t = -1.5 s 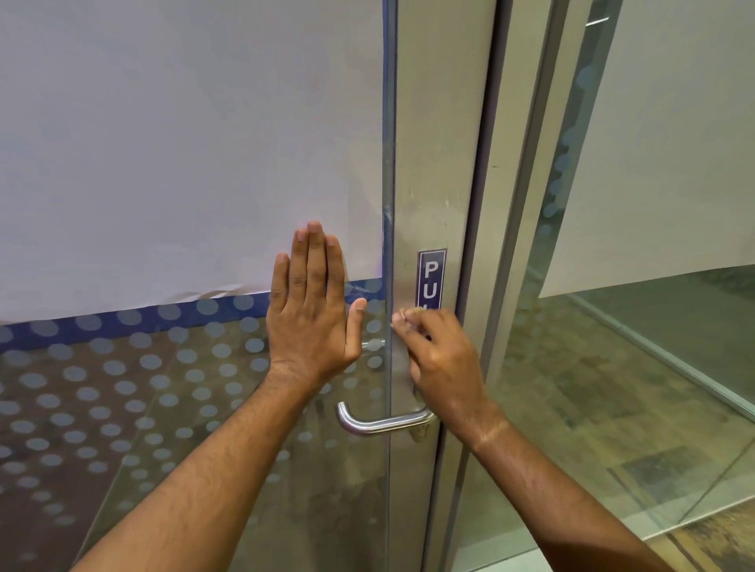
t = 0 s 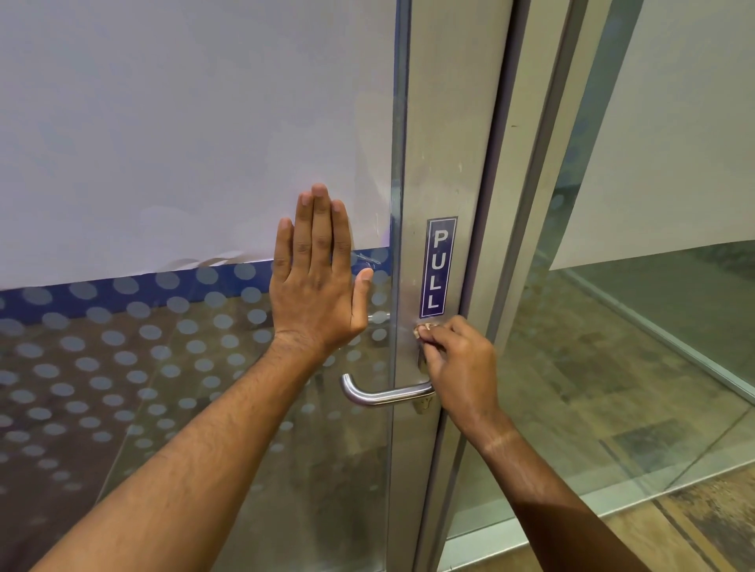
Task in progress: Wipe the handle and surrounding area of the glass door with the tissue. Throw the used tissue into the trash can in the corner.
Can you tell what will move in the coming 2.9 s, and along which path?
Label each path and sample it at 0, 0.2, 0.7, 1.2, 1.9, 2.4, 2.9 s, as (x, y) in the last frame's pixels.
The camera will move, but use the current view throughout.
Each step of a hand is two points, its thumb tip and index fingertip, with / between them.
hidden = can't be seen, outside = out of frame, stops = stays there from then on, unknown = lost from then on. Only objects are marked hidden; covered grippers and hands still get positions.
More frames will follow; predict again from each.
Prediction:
small crumpled tissue: (420, 331) (413, 341) (427, 331) (443, 319) (379, 334) (137, 443) outside
left hand: (366, 259)/(329, 194) (366, 259)/(327, 195) (365, 258)/(326, 193) (361, 271)/(324, 202) (324, 368)/(275, 301) (105, 496)/outside outside
right hand: (419, 344)/(419, 332) (417, 355)/(416, 345) (408, 359)/(411, 360) (445, 315)/(442, 303) (398, 345)/(388, 318) (179, 441)/(143, 421) outside

